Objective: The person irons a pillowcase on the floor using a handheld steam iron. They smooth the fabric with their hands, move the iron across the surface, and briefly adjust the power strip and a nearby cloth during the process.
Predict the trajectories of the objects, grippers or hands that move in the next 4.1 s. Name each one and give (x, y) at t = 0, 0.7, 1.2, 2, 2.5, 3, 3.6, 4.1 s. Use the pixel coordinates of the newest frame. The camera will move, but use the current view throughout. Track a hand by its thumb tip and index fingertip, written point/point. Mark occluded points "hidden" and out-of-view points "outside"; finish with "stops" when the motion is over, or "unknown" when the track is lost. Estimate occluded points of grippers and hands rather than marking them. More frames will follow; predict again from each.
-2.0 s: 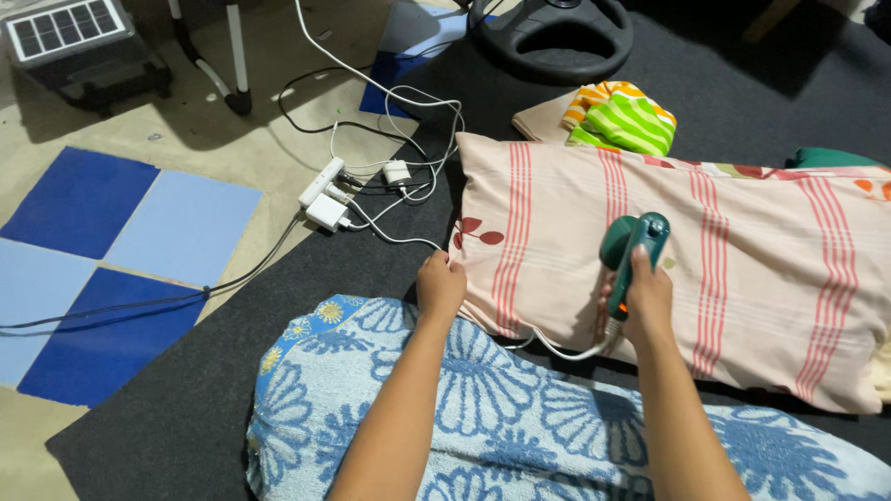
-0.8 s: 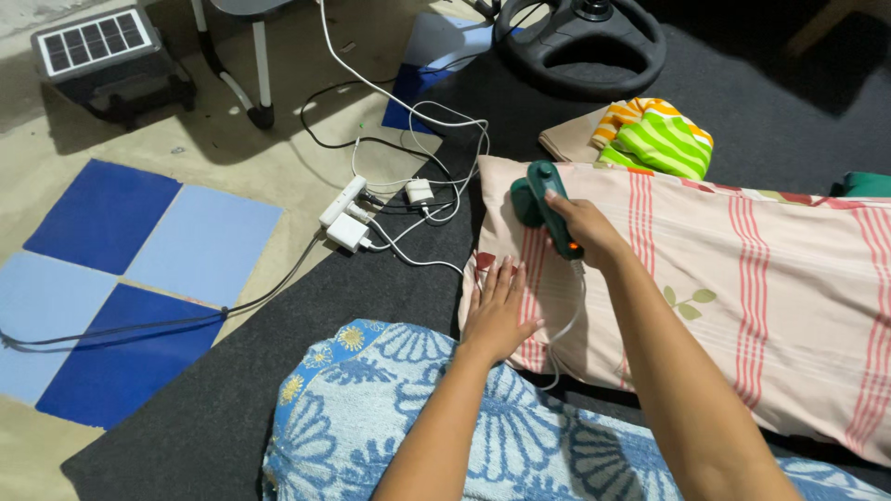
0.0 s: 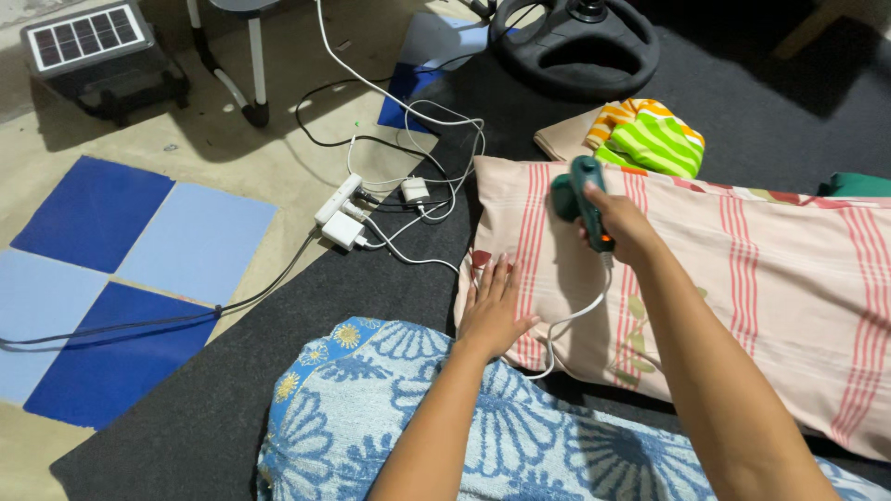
green handheld steam iron: (585, 198) (581, 197) (627, 198) (578, 240) (713, 284) (599, 305) (584, 325) (725, 346)
left hand: (537, 320)/(515, 260) (537, 318)/(514, 259) (536, 316)/(513, 258) (528, 312)/(508, 256) (519, 309)/(500, 258) (513, 308)/(497, 260) (510, 307)/(495, 261) (515, 293)/(496, 250)
right hand: (591, 184)/(583, 212) (591, 185)/(577, 214) (634, 184)/(615, 206) (587, 231)/(576, 257) (722, 276)/(695, 291) (608, 318)/(603, 327) (600, 335)/(594, 344) (721, 340)/(697, 353)

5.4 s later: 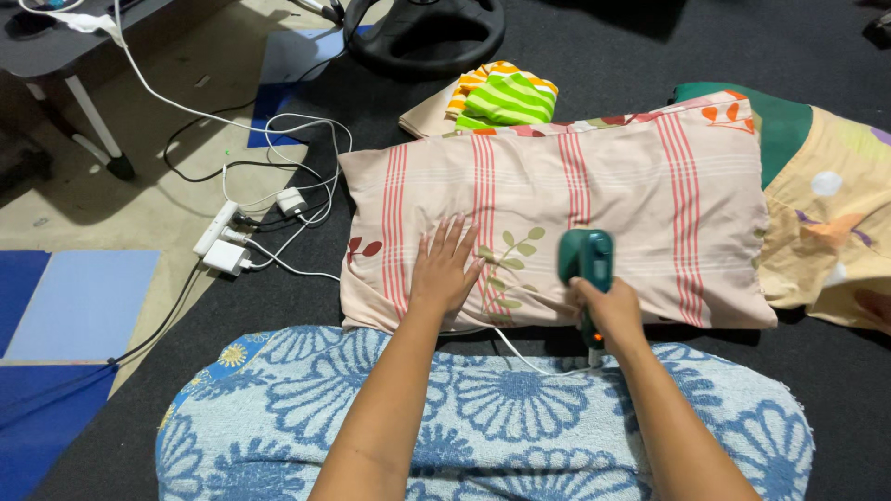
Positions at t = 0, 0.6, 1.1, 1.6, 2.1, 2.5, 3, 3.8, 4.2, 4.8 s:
green handheld steam iron: (589, 271) (578, 273) (475, 309) (526, 280) (572, 285) (524, 251) (463, 216) (432, 174) (578, 169) (574, 177)
pillow in pink striped pillowcase: (554, 224) (554, 224) (568, 240) (568, 233) (558, 237) stops
left hand: (481, 262)/(473, 224) (449, 286)/(442, 245) (410, 296)/(375, 283) (398, 234)/(393, 220) (397, 286)/(345, 243) (448, 297)/(417, 243) (447, 304)/(401, 240) (428, 281)/(398, 237) (432, 278)/(399, 239) (491, 228)/(470, 188)
right hand: (572, 281)/(575, 292) (562, 291)/(570, 296) (482, 346)/(495, 319) (515, 302)/(540, 282) (552, 287)/(580, 286) (510, 262)/(535, 252) (457, 224)/(482, 215) (424, 179)/(447, 174) (557, 168)/(580, 171) (561, 187)/(591, 175)

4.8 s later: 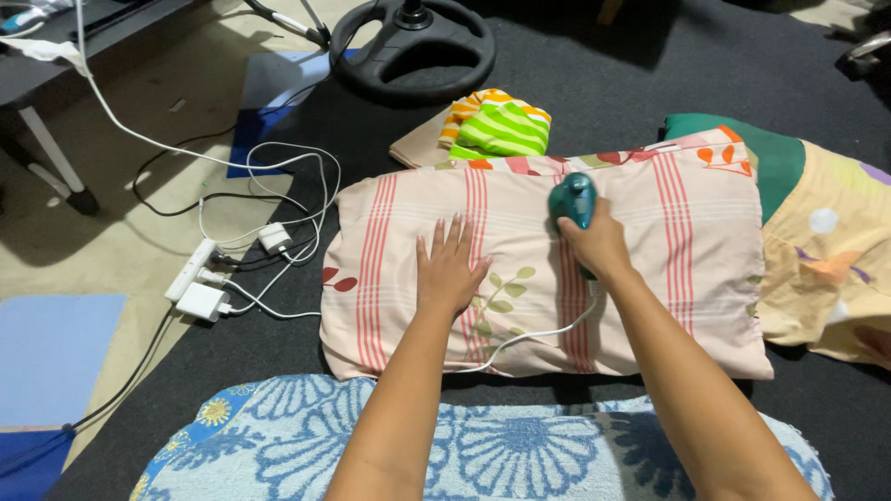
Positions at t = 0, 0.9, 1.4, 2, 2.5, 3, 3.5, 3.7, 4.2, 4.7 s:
green handheld steam iron: (575, 209) (583, 243) (512, 274) (540, 290) (583, 299) (535, 303) (535, 301) (521, 312) (551, 301) (631, 302)
left hand: (491, 260)/(469, 219) (477, 270)/(462, 232) (462, 289)/(454, 250) (462, 294)/(449, 258) (461, 293)/(450, 256) (457, 291)/(451, 256) (455, 288)/(451, 252) (456, 287)/(451, 251) (453, 286)/(448, 248) (502, 292)/(498, 249)
right hand: (561, 219)/(592, 206) (564, 247)/(586, 244) (505, 289)/(523, 267) (531, 303)/(554, 286) (566, 309)/(586, 295) (528, 322)/(552, 295) (528, 326)/(549, 295) (521, 342)/(541, 303) (541, 329)/(573, 297) (617, 299)/(630, 304)

